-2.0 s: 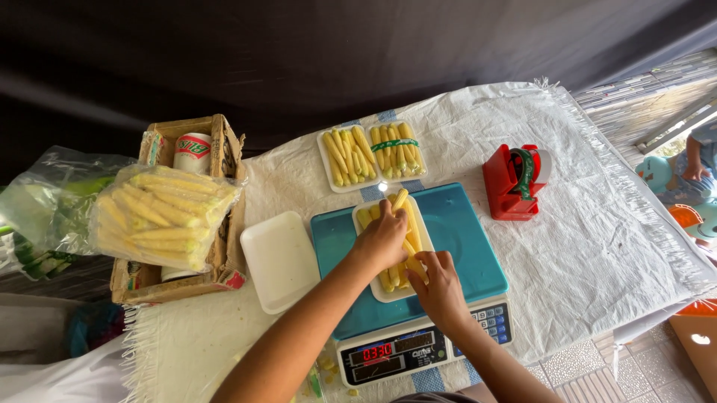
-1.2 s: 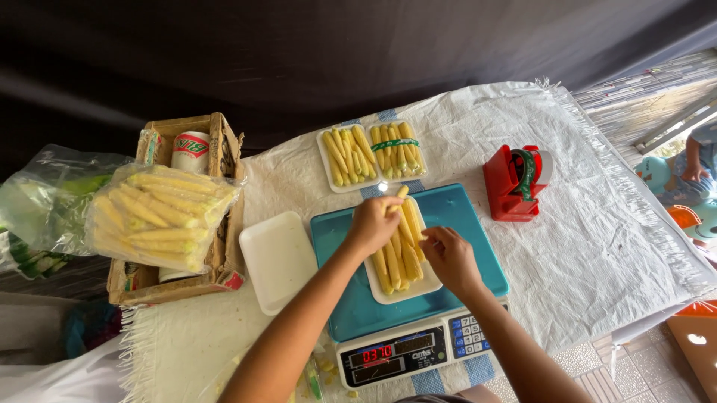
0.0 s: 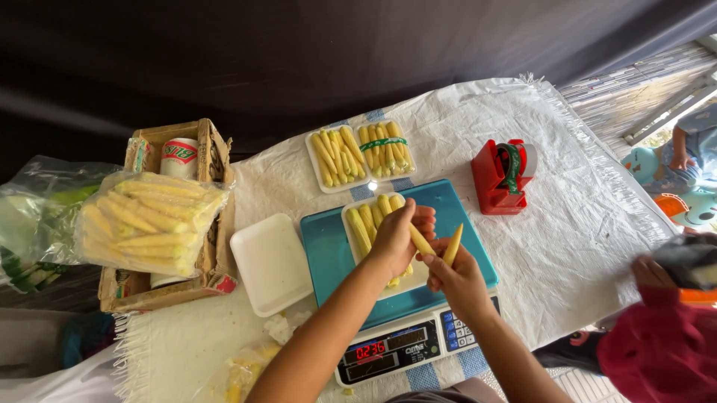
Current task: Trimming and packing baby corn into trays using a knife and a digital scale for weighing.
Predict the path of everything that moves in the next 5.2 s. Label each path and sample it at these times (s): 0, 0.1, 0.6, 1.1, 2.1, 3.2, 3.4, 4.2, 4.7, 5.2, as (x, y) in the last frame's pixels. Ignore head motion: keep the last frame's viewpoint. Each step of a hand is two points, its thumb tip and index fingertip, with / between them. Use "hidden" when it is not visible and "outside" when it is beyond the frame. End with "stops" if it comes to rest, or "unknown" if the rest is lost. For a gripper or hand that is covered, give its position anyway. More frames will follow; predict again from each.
small tapered baby corn cob: (453, 246) (454, 246) (434, 281) (425, 267) (412, 227) (430, 275) (428, 270) (432, 251) (408, 252) (416, 257)
long baby corn cob: (413, 229) (415, 231) (401, 214) (400, 212) hidden (404, 219) stops
left hand: (408, 199)/(431, 210) (412, 196)/(433, 208) (413, 266)/(414, 208) (422, 249)/(406, 220) (406, 155)/(430, 173) (400, 235)/(416, 235) (393, 234)/(403, 234) (406, 263)/(413, 269) (396, 244)/(399, 241) (414, 266)/(416, 249)
right hand: (425, 258)/(427, 247) (430, 259)/(431, 247) (441, 293)/(442, 288) (423, 272)/(425, 259) (427, 233)/(418, 226) (438, 291)/(439, 289) (435, 285)/(436, 278) (434, 271)/(438, 268) (415, 261)/(422, 252) (426, 254)/(427, 251)

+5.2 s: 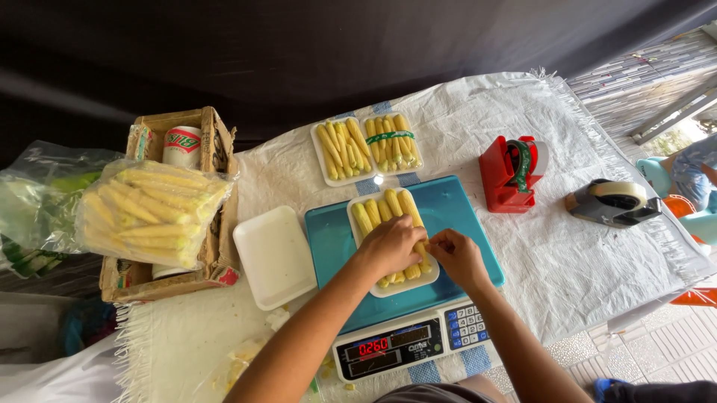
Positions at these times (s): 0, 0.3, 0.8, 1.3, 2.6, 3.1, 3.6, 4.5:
left hand: (418, 259)/(421, 242) (394, 217)/(396, 210) (404, 209)/(400, 189) (379, 198)/(388, 186) outside outside outside (330, 277)/(333, 261)
right hand: (431, 247)/(432, 244) (435, 250)/(434, 249) (427, 269)/(430, 259) (430, 264)/(434, 255) unknown

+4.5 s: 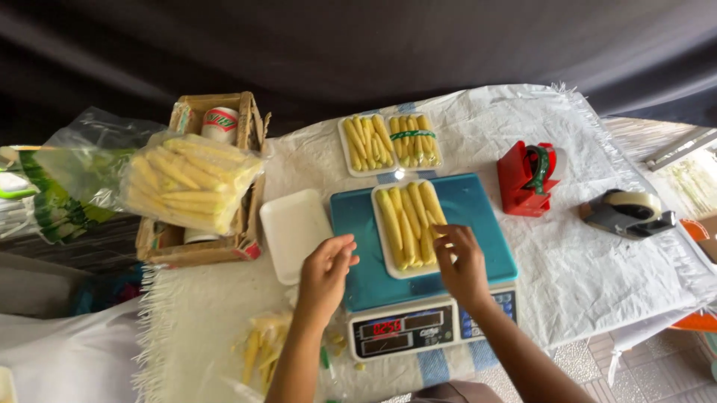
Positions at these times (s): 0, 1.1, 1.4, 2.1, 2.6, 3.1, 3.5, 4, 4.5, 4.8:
white foam tray filled with baby corn: (411, 227) (462, 134) (457, 146) (464, 131) stops
white foam tray: (297, 233) (297, 233) (297, 233) (297, 233) (304, 212) (312, 223) (414, 237) (387, 256) stops
left hand: (349, 251)/(352, 238) (431, 145)/(433, 143) (436, 149)/(433, 151) (281, 245)/(258, 254) (300, 245)/(295, 242) (301, 263)/(294, 265) (279, 350)/(289, 353) (313, 342)/(299, 344) (295, 303)/(274, 292) (299, 311)/(285, 305)
right hand: (441, 244)/(435, 231) (486, 122)/(485, 132) (472, 138)/(475, 149) (387, 179)/(383, 184) (344, 203)/(342, 189) (331, 232)/(327, 223) (447, 237)/(457, 252) (336, 334)/(327, 325) (329, 333)/(319, 326) (335, 328)/(324, 323)

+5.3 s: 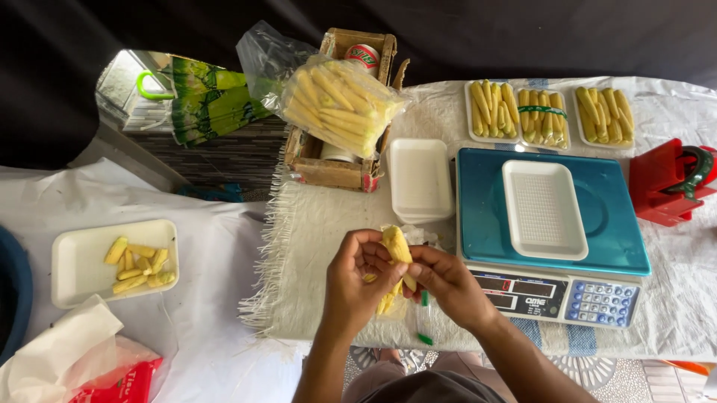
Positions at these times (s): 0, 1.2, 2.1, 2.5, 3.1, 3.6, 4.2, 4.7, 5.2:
thick baby corn cob: (399, 253) (403, 263) (399, 259) (407, 254) (478, 201) (468, 249) (450, 280) (479, 284) (530, 261)
slender baby corn cob: hidden hidden hidden hidden hidden (382, 263) (412, 276) (422, 282) (459, 285)
left hand: (405, 266)/(387, 243) (414, 285)/(399, 267) (387, 260)/(387, 229) (396, 233)/(400, 224) (396, 279)/(383, 290) (369, 272)/(366, 292) (387, 322)/(370, 339) (437, 290)/(429, 273) (466, 296)/(457, 269)
right hand: (410, 269)/(393, 269) (417, 275)/(406, 262) (416, 264)/(409, 249) (402, 268)/(397, 252) (478, 204)/(481, 191) (446, 239)/(451, 242) (431, 268)/(428, 265) (432, 297)/(433, 284) (478, 265)/(482, 272)

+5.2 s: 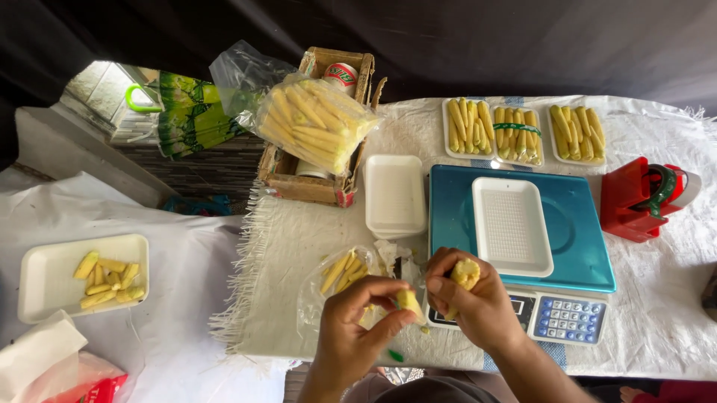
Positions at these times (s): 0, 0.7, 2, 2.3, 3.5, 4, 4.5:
green-handled knife: (397, 310) (397, 310) (396, 308) (413, 314) (404, 325) (417, 314) (380, 309)
thick baby corn cob: (462, 282) (430, 285) (507, 205) stops
slender baby corn cob: (409, 303) (353, 300) (328, 282) (334, 297) (345, 290) (357, 291) (357, 287)
left hand: (414, 314)/(408, 287) (369, 303)/(366, 267) (333, 291)/(334, 267) (342, 308)/(343, 278) (356, 298)/(355, 273) (359, 299)/(363, 273) (350, 284)/(366, 275)
right hand: (429, 283)/(433, 290) (426, 287)/(423, 268) (378, 321)/(393, 288) (402, 315)/(399, 267) (385, 316)/(373, 267) (407, 285)/(411, 260) (400, 279)/(396, 283)

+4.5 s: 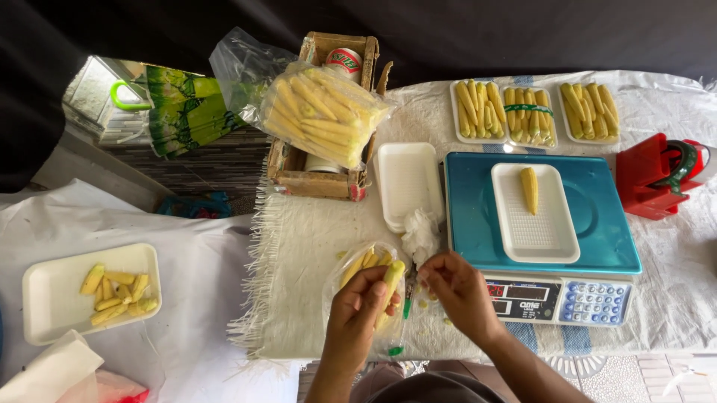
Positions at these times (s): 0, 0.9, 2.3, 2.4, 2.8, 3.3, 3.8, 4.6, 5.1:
green-handled knife: (407, 306) (407, 306) (407, 306) (407, 306) (407, 306) (407, 306) (407, 310) (438, 313) (420, 310)
slender baby corn cob: (390, 287) (451, 280) (497, 214) (513, 195) stops
plump baby corn cob: hidden hidden hidden hidden hidden hidden (362, 267) (352, 296) (366, 297)
left hand: (384, 285)/(397, 274) (370, 293)/(361, 250) (388, 245)/(384, 248) (346, 242)/(336, 267) (247, 261)/(247, 284) (361, 290)/(365, 292) (353, 278)/(351, 296) (363, 307)/(360, 288) (379, 306)/(374, 281)
right hand: (428, 274)/(424, 278) (458, 263)/(435, 249) (495, 205)/(496, 193) (506, 185)/(515, 175) (497, 178)/(516, 166) (418, 301)/(428, 314) (407, 322)/(410, 332) (435, 301)/(426, 293) (427, 328)/(409, 279)

